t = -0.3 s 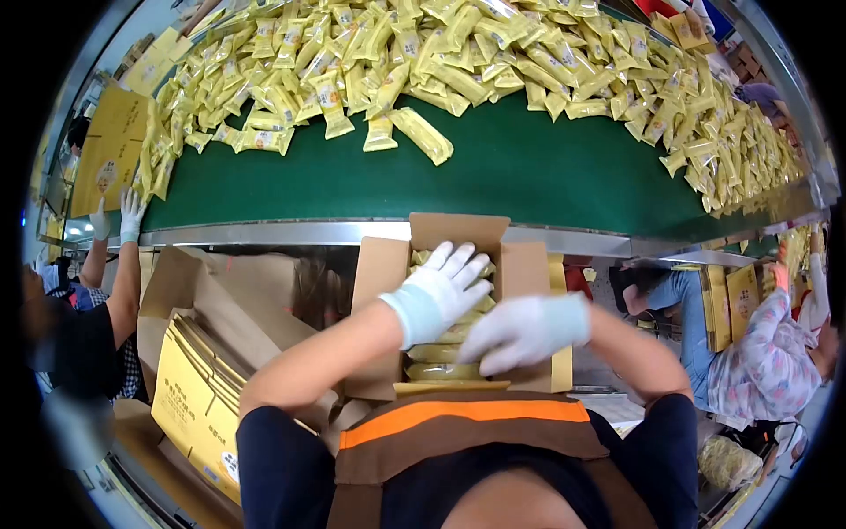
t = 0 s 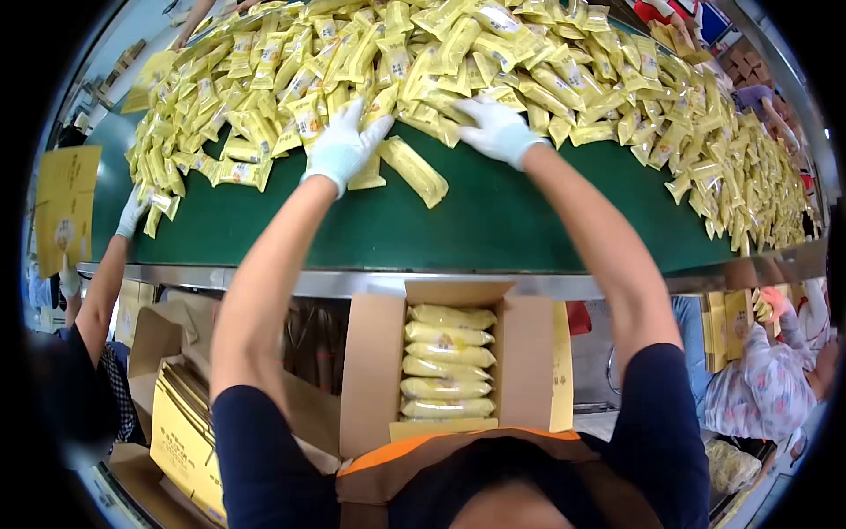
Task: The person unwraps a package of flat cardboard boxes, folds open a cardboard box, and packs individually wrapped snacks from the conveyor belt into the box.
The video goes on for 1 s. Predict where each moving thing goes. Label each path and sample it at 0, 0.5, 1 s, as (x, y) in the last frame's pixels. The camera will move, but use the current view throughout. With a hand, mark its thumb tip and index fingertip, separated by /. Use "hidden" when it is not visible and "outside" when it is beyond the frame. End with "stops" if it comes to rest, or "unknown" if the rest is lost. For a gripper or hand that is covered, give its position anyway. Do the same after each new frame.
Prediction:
bunch of yellow snack packets: (374, 122) (345, 197) (359, 196)
bunch of yellow snack packets: (447, 114) (509, 183) (513, 179)
left hand: (385, 129)/(359, 100) (334, 206)/(320, 168) (343, 219)/(330, 174)
right hand: (459, 134)/(462, 107) (515, 202)/(521, 158) (511, 181)/(526, 161)

